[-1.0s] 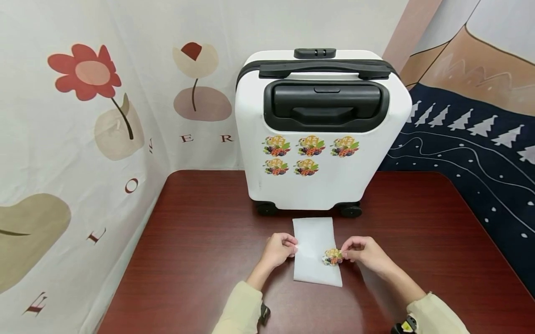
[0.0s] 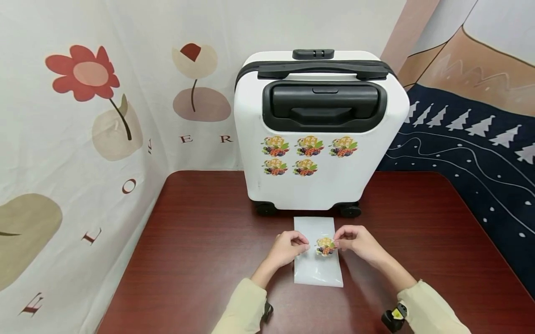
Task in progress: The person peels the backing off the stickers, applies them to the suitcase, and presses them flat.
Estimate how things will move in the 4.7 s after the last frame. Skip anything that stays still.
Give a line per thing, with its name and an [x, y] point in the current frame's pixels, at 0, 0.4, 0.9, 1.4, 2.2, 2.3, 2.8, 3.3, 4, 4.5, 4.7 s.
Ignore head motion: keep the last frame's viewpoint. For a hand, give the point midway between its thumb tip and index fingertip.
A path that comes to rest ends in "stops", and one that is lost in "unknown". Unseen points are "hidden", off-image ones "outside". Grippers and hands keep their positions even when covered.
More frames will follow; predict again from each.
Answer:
colorful fruit sticker: [324, 247] [324, 244] [326, 236] [327, 223] [332, 202] [333, 201] [333, 190] [335, 183] [338, 175] [338, 171] [338, 170]
left hand: [301, 247] [305, 247] [308, 237] [310, 224] [314, 203] [315, 201] [315, 192] [316, 184] [320, 175] [321, 172] [321, 171]
right hand: [327, 244] [325, 241] [328, 233] [329, 220] [336, 201] [336, 199] [337, 189] [337, 183] [341, 175] stops

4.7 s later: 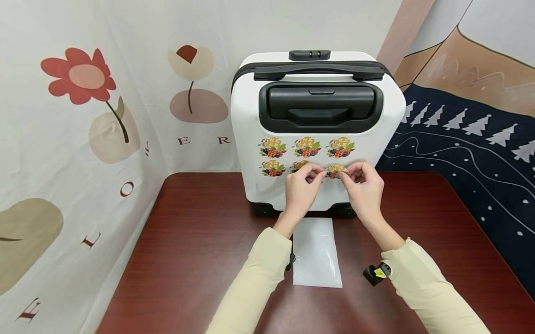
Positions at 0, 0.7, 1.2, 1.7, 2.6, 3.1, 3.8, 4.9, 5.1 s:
right hand: [337, 172] [337, 171] [336, 170] [339, 169] [345, 168] [340, 172] [328, 174] stops

